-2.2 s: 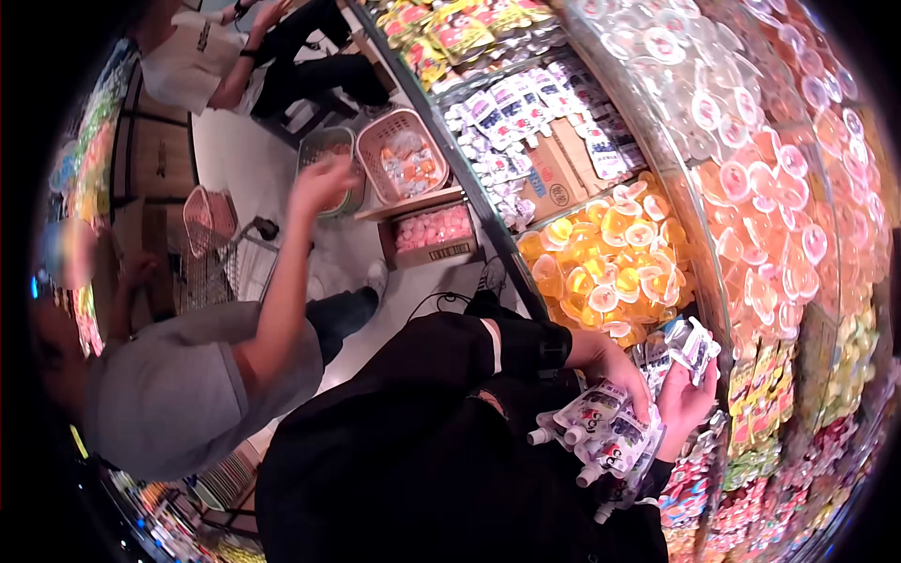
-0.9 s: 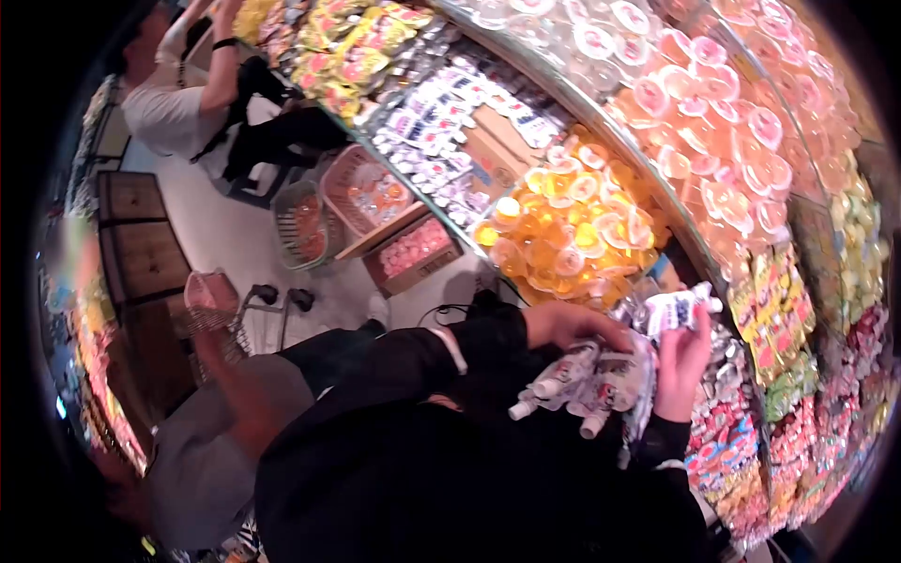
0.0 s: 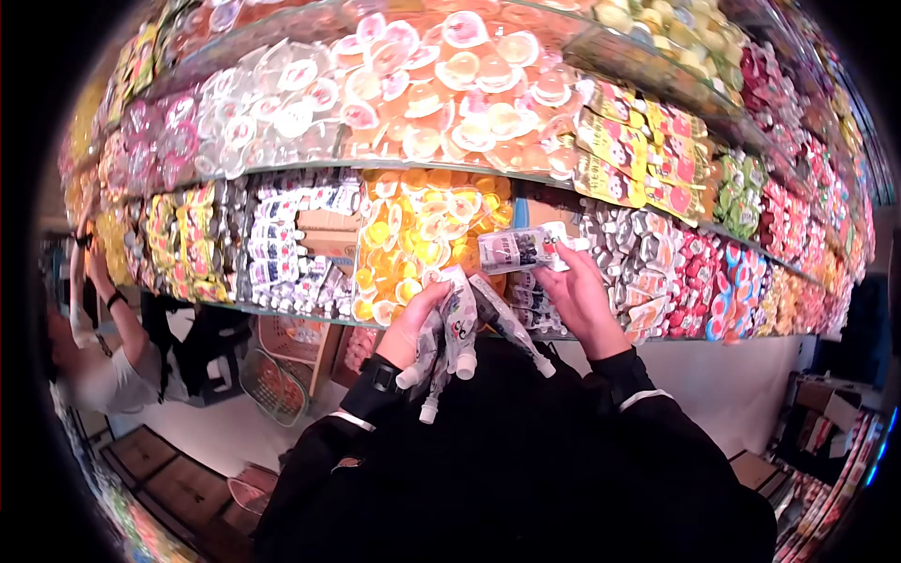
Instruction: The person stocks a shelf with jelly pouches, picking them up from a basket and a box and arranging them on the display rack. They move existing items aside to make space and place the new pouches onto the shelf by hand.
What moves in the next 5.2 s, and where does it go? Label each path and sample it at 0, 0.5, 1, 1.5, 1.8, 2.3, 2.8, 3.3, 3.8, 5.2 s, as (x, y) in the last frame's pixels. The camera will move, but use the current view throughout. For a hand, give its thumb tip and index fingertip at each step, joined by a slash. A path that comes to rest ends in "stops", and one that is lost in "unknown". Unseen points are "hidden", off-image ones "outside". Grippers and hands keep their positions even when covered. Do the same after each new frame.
bunch of white and purple jelly pouches: (458, 327) (483, 301) (479, 288) (505, 254) (510, 263) (537, 259) (489, 302) (473, 323) (443, 304) (483, 333)
white blueberry jelly pouch: (522, 249) (548, 217) (540, 216) hidden hidden hidden hidden hidden hidden hidden
white blueberry jelly pouch: hidden hidden hidden (556, 229) (553, 221) (555, 214) (536, 216) hidden hidden hidden
left hand: (445, 280)/(478, 278) (471, 256)/(496, 259) (456, 239)/(489, 244) (483, 223)/(509, 219) (491, 227)/(503, 222) (526, 216)/(532, 210) (468, 256)/(482, 244) (430, 289)/(445, 269) (395, 275)/(410, 263) (460, 279)/(464, 250)
right hand: (563, 243)/(554, 242) (573, 221)/(574, 221) (534, 226)/(538, 206) (563, 246)/(553, 238) (571, 219)/(562, 221) (585, 224)/(578, 224) (537, 212)/(545, 206) (514, 218)/(519, 192) (491, 218)/(478, 232) (531, 246)/(528, 227)

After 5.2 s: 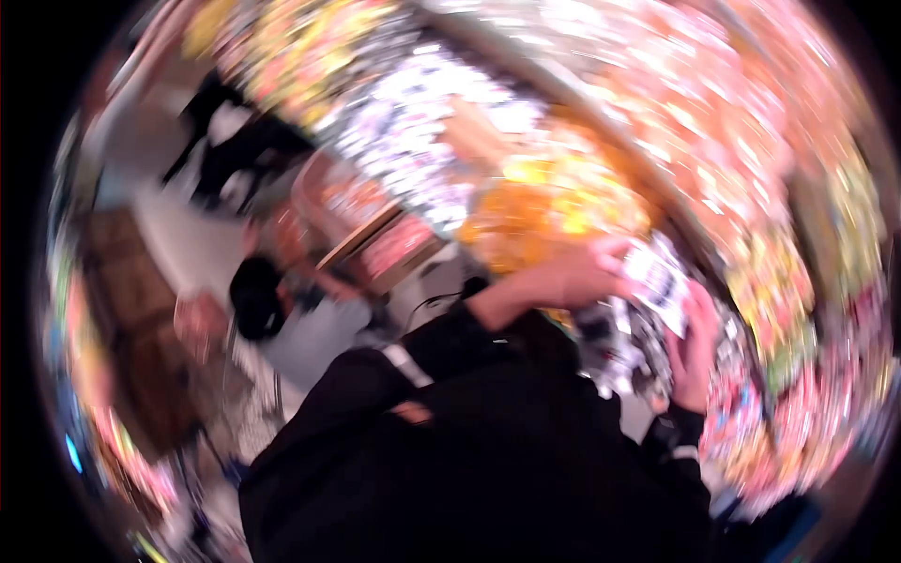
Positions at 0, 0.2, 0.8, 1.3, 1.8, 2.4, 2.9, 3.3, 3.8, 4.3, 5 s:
bunch of white and purple jelly pouches: (614, 345) (617, 350) (656, 307) (633, 293) (645, 292) (628, 334) (623, 309) (623, 308) (648, 321) (662, 302) hidden
white blueberry jelly pouch: (656, 281) (672, 300) (698, 287) (678, 271) (680, 266) (691, 282) hidden hidden hidden hidden hidden
white blueberry jelly pouch: hidden hidden hidden hidden hidden (675, 305) (678, 282) (681, 286) (692, 289) (692, 289) hidden
left hand: (637, 291)/(639, 262) (652, 306)/(665, 256) (687, 278)/(694, 255) (666, 264)/(672, 242) (677, 254)/(672, 240) (657, 302)/(653, 284) (678, 274)/(663, 250) (670, 278)/(653, 263) (673, 269)/(658, 272) (667, 302)/(675, 285) (646, 308)/(646, 289)
right hand: (683, 299)/(685, 280) (692, 314)/(697, 296) (690, 312)/(703, 301) (674, 290)/(687, 283) (679, 277)/(680, 265) (695, 310)/(688, 306) (679, 295)/(679, 294) (666, 311)/(671, 302) (662, 327)/(655, 316) (660, 324)/(662, 317) (633, 321)/(644, 304)

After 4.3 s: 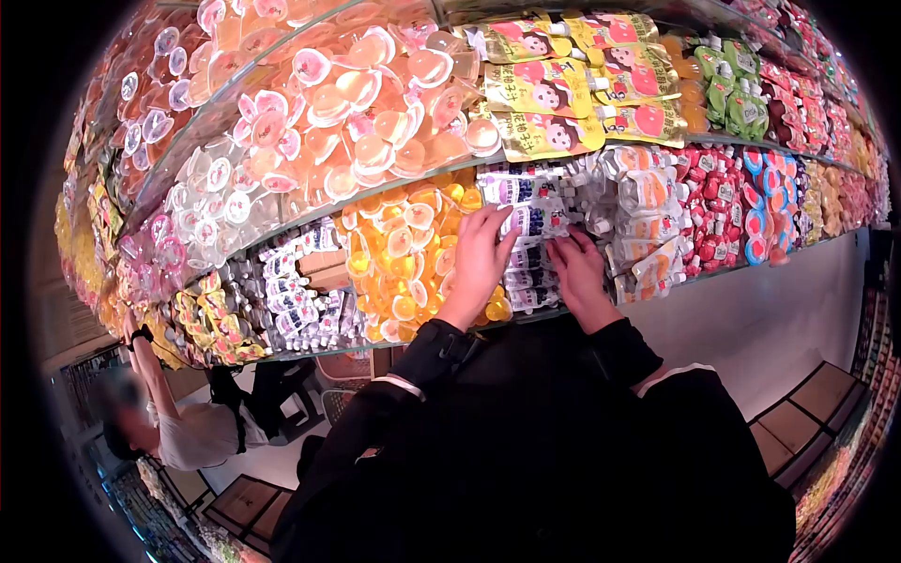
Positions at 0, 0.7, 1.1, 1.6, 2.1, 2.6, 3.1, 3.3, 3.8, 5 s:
white blueberry jelly pouch: hidden hidden hidden hidden hidden (266, 286) (392, 316) (542, 293) (539, 289) hidden
white blueberry jelly pouch: hidden hidden hidden hidden hidden hidden (359, 303) (420, 284) (494, 300) (517, 284)
white blueberry jelly pouch: hidden hidden hidden hidden hidden (297, 305) (356, 338) (399, 316) (462, 321) (485, 305)
left hand: (517, 228)/(508, 208) (497, 260)/(486, 245) (430, 405)/(430, 400) (355, 404)/(352, 398) (335, 387)/(334, 381) (312, 387)/(311, 377) (349, 336)/(359, 302) (402, 311)/(413, 287) (468, 320)/(479, 298) (502, 305)/(507, 284)
right hand: (560, 235)/(563, 223) (517, 271)/(516, 246) (461, 376)/(463, 375) (304, 348)/(280, 320) (291, 317)/(261, 287) (275, 299)/(269, 285) (375, 306)/(378, 283) (546, 270)/(522, 263) (565, 285)/(545, 265) (538, 289)/(535, 269)

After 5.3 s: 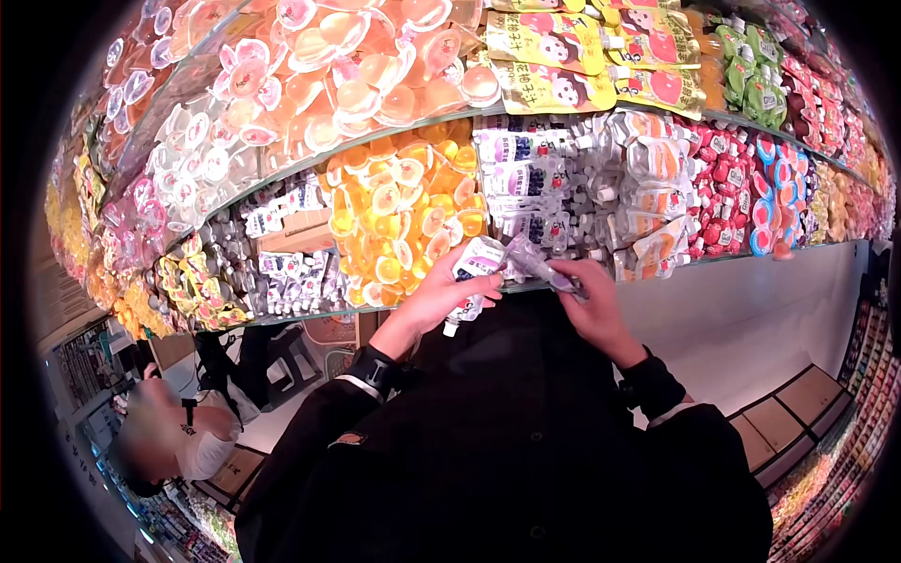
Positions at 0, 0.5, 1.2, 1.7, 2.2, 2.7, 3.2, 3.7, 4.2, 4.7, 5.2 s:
white blueberry jelly pouch: (539, 265) (542, 234) (531, 225) (531, 225) (531, 225) (531, 225) hidden hidden hidden hidden hidden
white blueberry jelly pouch: (474, 276) (523, 253) (537, 273) (525, 267) (541, 263) (534, 247) hidden hidden hidden hidden hidden
bunch of white and purple jelly pouches: hidden hidden hidden hidden hidden hidden hidden (273, 272) (270, 267) (278, 276) (274, 362)
left hand: (500, 278)/(504, 255) (533, 260)/(529, 232) (542, 295)/(536, 256) (519, 278)/(527, 302) (524, 279)/(512, 276) (529, 269)/(532, 249) (505, 237)/(504, 237) (512, 275)/(510, 274) (301, 327)/(307, 330) (296, 342)/(302, 344) (290, 363)/(286, 328)
right hand: (559, 285)/(558, 258) (558, 268)/(551, 251) (549, 274)/(553, 248) (541, 285)/(522, 262) (560, 302)/(545, 269) (555, 283)/(545, 249) (526, 251)/(515, 218) (510, 253)/(502, 218) (281, 270)/(276, 253) (280, 281)/(279, 260) (268, 357)/(273, 345)

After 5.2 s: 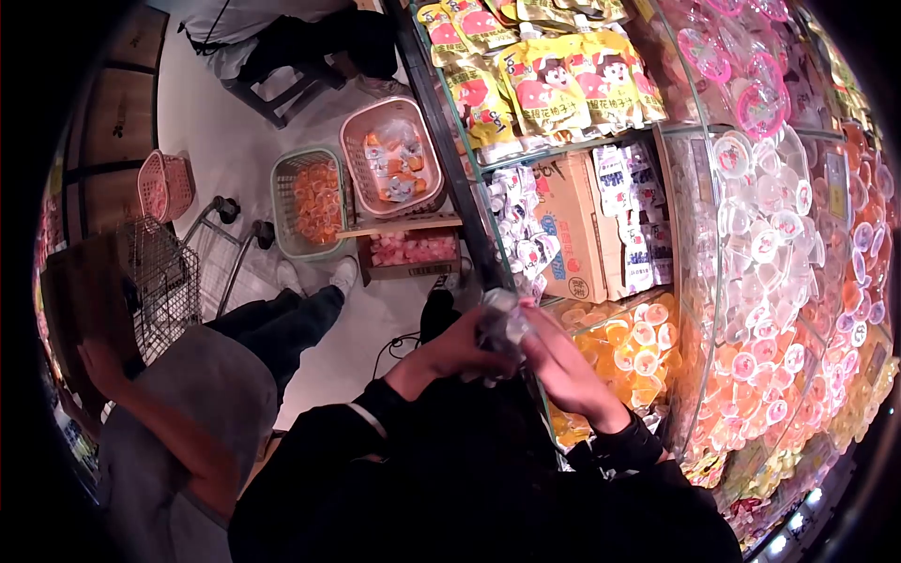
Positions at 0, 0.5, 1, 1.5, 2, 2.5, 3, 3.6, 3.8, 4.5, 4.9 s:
bunch of white and purple jelly pouches: (501, 327) (437, 345) (419, 340) (425, 344) (445, 325) (440, 334) (510, 350) (569, 482) (601, 481) (609, 474) (622, 470)
small bunch of white and purple jelly pouches: hidden hidden (544, 218) (533, 210) (564, 225) (539, 264) (627, 377) (558, 497) (573, 496) stops
left hand: (512, 364)/(527, 299) (443, 357)/(459, 309) (423, 344)/(440, 301) (430, 348)/(445, 305) (452, 337)/(468, 289) (449, 345)/(460, 299) (499, 373)/(538, 317) (561, 498)/(577, 470) (590, 496)/(600, 476) (606, 485)/(609, 467) (622, 479)/(621, 464)
right hand: (520, 331)/(522, 313) (544, 266)/(539, 244) (552, 218)/(540, 186) (540, 215)/(529, 188) (580, 219)/(581, 200) (518, 217)/(503, 211) (649, 338)/(638, 351) (577, 493)/(573, 492) (594, 491)/(595, 483) (600, 475)/(614, 462) (595, 478)/(610, 470)

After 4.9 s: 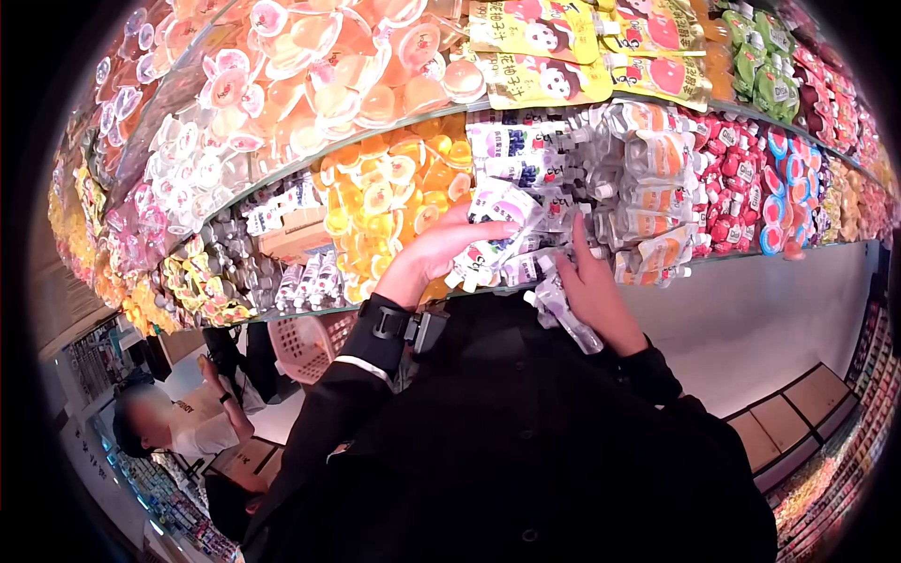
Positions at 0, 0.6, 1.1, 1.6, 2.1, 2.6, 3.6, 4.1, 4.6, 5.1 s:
bunch of white and purple jelly pouches: (496, 228) (495, 256) (576, 398) (550, 383) (520, 372) (515, 388) hidden hidden hidden hidden
small bunch of white and purple jelly pouches: (563, 307) (574, 392) (596, 386) hidden hidden hidden hidden hidden hidden hidden
white and orange jelly pouch: hidden (562, 267) (562, 267) (562, 267) (545, 253) (555, 269) hidden hidden hidden hidden
white and orange jelly pouch: hidden hidden (627, 294) (627, 294) (584, 291) (564, 290) (558, 526) (661, 338) (681, 339) (694, 321)
left hand: (517, 229)/(521, 210) (511, 270)/(517, 242) (579, 415)/(588, 390) (553, 395)/(555, 374) (516, 388)/(521, 363) (513, 405)/(522, 382) unknown
right hand: (557, 253)/(578, 208) (610, 353)/(593, 338) (608, 363)/(605, 359) (569, 351)/(561, 343) (550, 262)/(546, 245) (561, 276)/(557, 273) (556, 505)/(550, 484) (669, 320)/(659, 305) (697, 307)/(686, 291) (711, 297)/(692, 275)

